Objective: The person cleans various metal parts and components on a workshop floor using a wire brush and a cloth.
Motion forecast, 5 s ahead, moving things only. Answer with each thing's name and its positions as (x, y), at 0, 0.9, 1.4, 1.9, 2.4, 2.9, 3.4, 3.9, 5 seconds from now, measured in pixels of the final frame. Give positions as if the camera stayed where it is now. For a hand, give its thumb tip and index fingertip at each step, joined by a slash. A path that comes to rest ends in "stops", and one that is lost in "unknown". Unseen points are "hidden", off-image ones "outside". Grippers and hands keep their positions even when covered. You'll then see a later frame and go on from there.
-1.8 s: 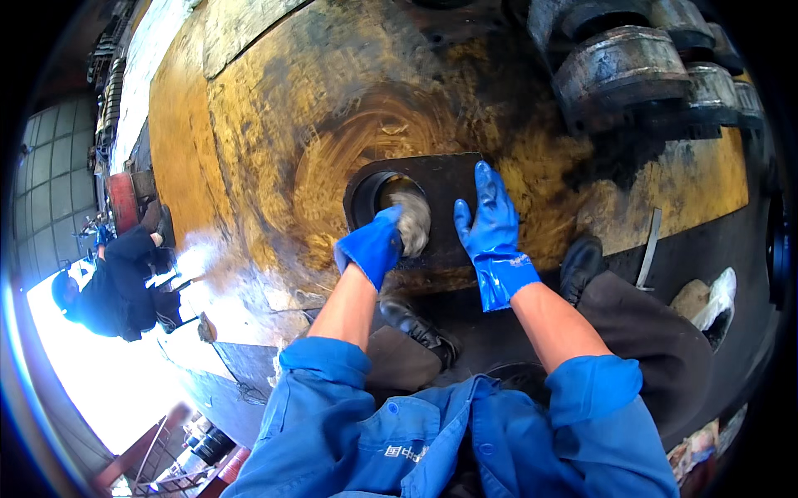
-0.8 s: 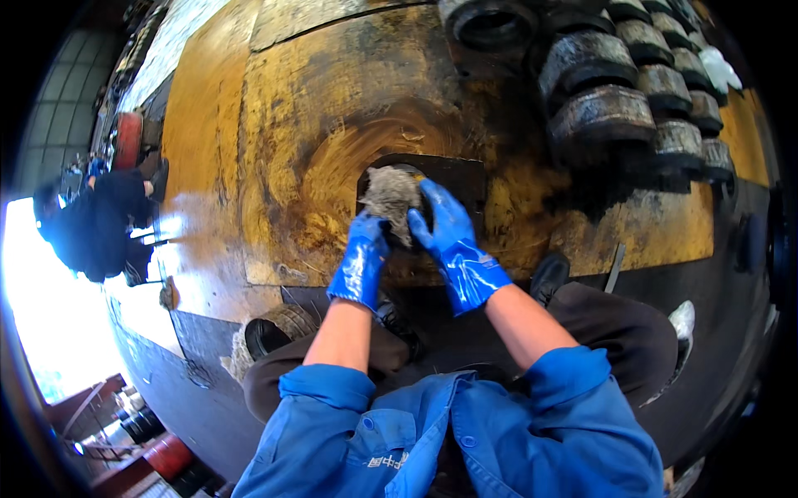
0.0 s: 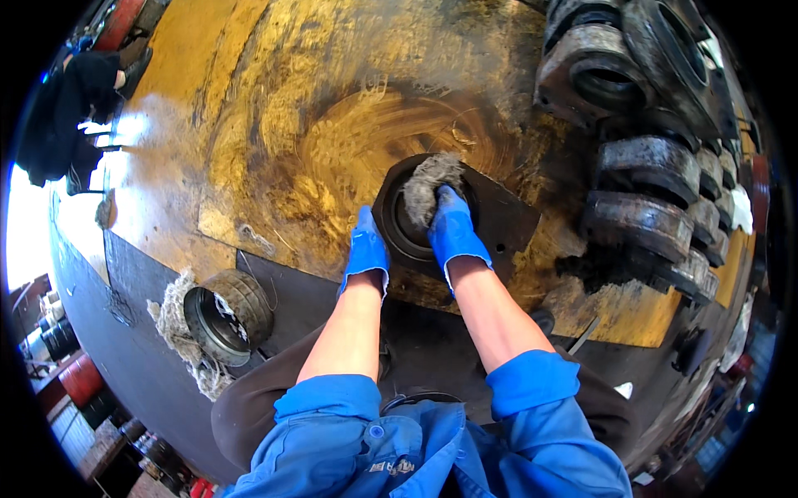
steel bearing housing: (449, 218) (504, 241) (512, 251) (535, 261) (554, 268) (558, 262) (566, 263) (577, 274) (569, 309)
grey cotton waste rag: (430, 184) (478, 217) (480, 218) (532, 216) (493, 245) (475, 286) hidden hidden (526, 319)
left hand: (362, 210)/(382, 206) (428, 238)/(417, 219) (442, 236)/(430, 217) (479, 251)/(457, 222) (503, 268)/(476, 229) (509, 276)/(482, 236) (524, 271)/(508, 239) (558, 284)/(548, 251) (545, 316)/(556, 280)
right hand: (433, 182)/(423, 179) (489, 238)/(490, 223) (487, 237)/(486, 233) (493, 239)/(489, 231) (518, 236)/(506, 224) (491, 271)/(472, 257) (504, 257)/(498, 252) (508, 255)/(510, 246) (537, 312)/(533, 286)

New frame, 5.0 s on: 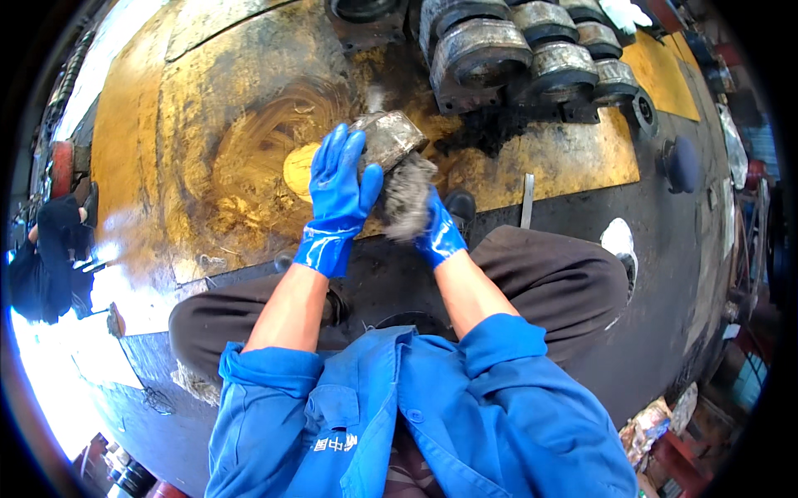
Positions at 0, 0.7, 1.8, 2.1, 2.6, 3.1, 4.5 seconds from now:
steel bearing housing: (387, 147) (352, 173) stops
grey cotton waste rag: (407, 195) (353, 102) (165, 92) (114, 206) (173, 268) stops
thin L-shaped metal pick: (229, 296) (229, 296) (229, 296) (229, 296) (229, 296) (199, 267) (433, 196)
left hand: (373, 166)/(354, 135) (189, 118)/(194, 99) (143, 158)/(141, 129) (92, 254)/(102, 239) (226, 277)/(215, 289) (221, 266)/(222, 264) (353, 156)/(331, 119)
right hand: (395, 178)/(381, 163) (370, 150)/(370, 117) (158, 110)/(163, 69) (313, 87)/(306, 71) (376, 138)/(366, 122) (387, 155)/(376, 136) (429, 217)/(427, 210)

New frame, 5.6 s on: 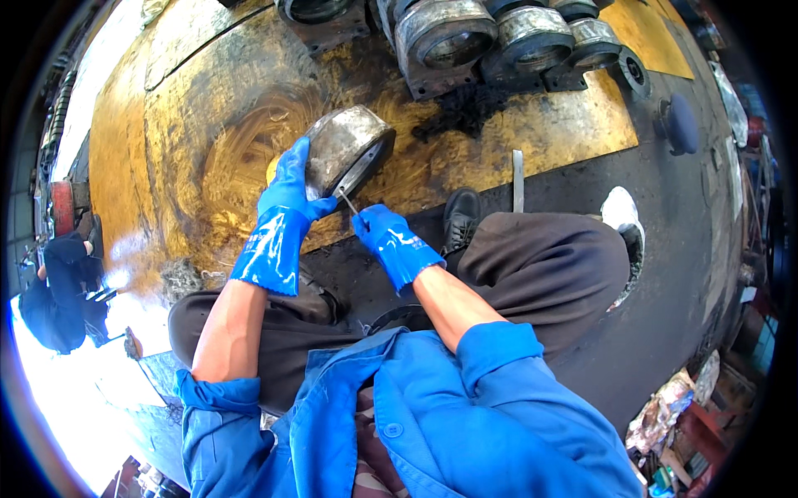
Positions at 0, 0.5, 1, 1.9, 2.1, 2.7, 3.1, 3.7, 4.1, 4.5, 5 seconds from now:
thin L-shaped metal pick: (349, 203) (352, 203) (355, 198) (381, 171) (377, 173) (372, 178) (382, 170) (383, 172) (375, 175) (385, 172) (374, 177)
right hand: (353, 218)/(361, 224) (354, 217)/(361, 223) (352, 216)/(360, 222) (382, 186)/(389, 194) (380, 185)/(387, 194) (373, 187)/(381, 197) (381, 186)/(390, 193) (382, 183)/(388, 193) (377, 186)/(385, 197) (384, 185)/(393, 196) (376, 187)/(382, 197)

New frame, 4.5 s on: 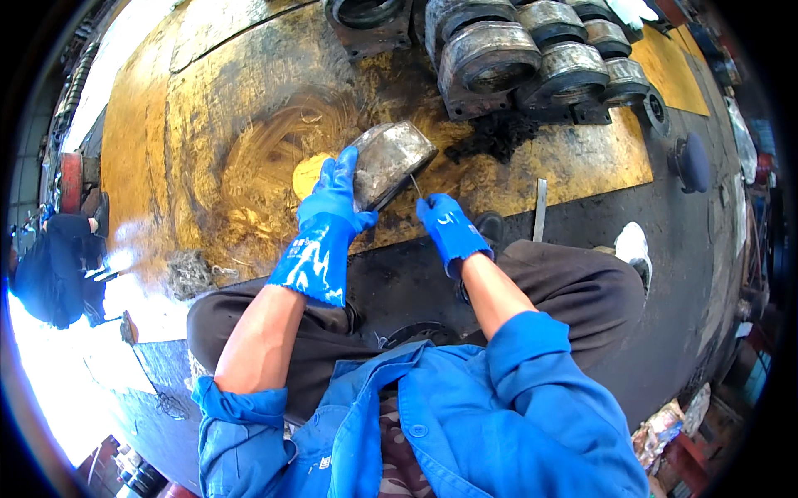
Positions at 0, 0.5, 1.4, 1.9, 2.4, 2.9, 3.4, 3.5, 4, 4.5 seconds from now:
steel bearing housing: (391, 163) (388, 161) (387, 162) (389, 161) (388, 175) (402, 157) (405, 139) (402, 139) (402, 141) (402, 133)
thin L-shaped metal pick: (416, 187) (405, 190) (408, 188) (415, 183) (498, 167) (525, 140) (485, 151) (470, 150) (543, 190) hidden
left hand: (368, 216)/(346, 150) (370, 217)/(345, 150) (365, 217)/(340, 151) (370, 212)/(349, 145) (370, 187)/(339, 133) (370, 140)/(356, 120) stops
right hand: (412, 200)/(419, 210) (404, 200)/(408, 210) (403, 200)/(408, 207) (412, 201)/(414, 213) (495, 180)/(490, 183) (528, 157)/(536, 159) (486, 167)/(490, 167) (476, 164)/(480, 166) (545, 162)/(540, 168) (503, 131)/(526, 120)

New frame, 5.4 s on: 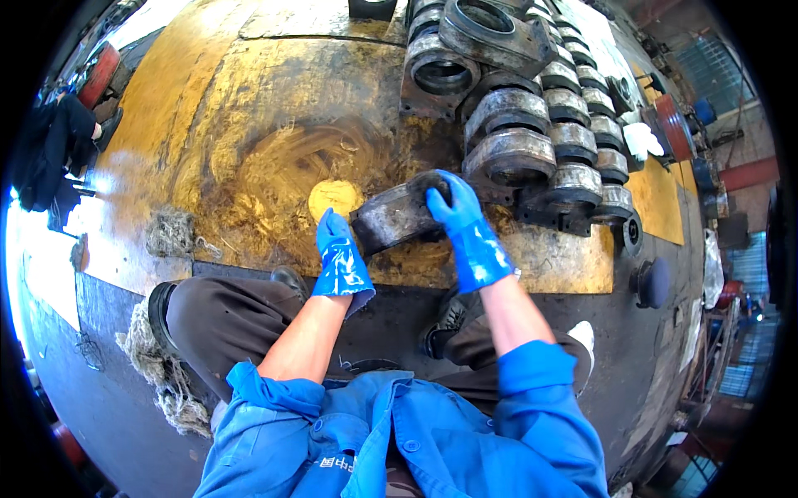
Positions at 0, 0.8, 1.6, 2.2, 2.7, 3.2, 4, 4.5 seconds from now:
steel bearing housing: (397, 215) (404, 212) (405, 211) (378, 228) (378, 228) (378, 228) (366, 223) (368, 222)
black oily rag: (435, 189) (433, 181) (450, 195) (546, 200) (439, 235) (340, 228) (352, 236) (351, 246)
left hand: (337, 210)/(344, 199) (357, 207)/(348, 193) (364, 205)/(353, 193) (390, 255)/(398, 261) (396, 234)/(424, 223) (343, 216)/(343, 210) (337, 231)/(341, 228) (343, 240)/(348, 235)
right hand: (432, 192)/(433, 175) (438, 181)/(433, 175) (450, 203)/(448, 194) (587, 172)/(552, 134) (458, 221)/(455, 187) (427, 172)/(436, 154) (400, 192)/(404, 179) (404, 191)/(408, 178)

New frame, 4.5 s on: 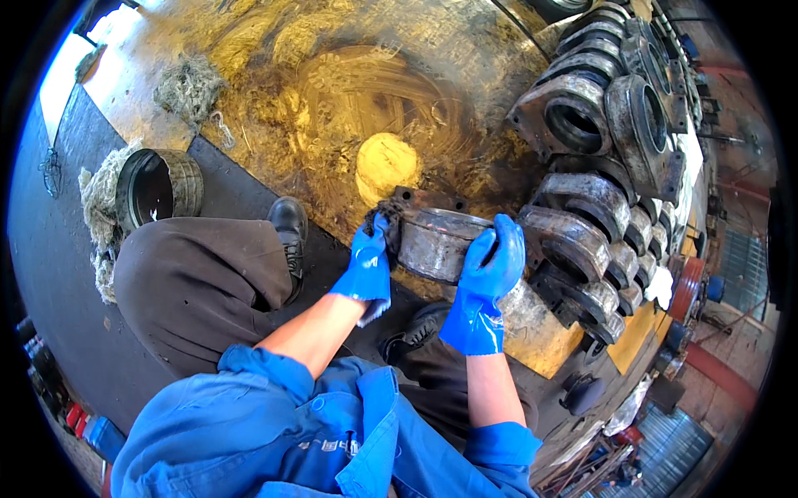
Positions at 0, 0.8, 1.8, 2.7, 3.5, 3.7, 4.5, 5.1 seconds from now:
steel bearing housing: (439, 240) (446, 218) (484, 246) (465, 242) (460, 233) stops
black oily rag: (385, 222) (530, 221) (440, 227) (504, 237) (456, 205) (476, 219) (411, 212) (410, 204)
left hand: (383, 213)/(390, 209) (528, 235)/(530, 217) (441, 227)/(444, 222) (501, 236)/(507, 227) (452, 203)/(471, 203) (461, 219)/(482, 221) (412, 203)/(426, 210) (402, 205)/(417, 210)
right hand: (490, 231)/(501, 218) (520, 249)/(534, 237) (522, 253)/(539, 242) (517, 253)/(531, 241) (513, 256)/(524, 241) (515, 258)/(527, 244) (512, 254)/(521, 240) (507, 255)/(515, 239)

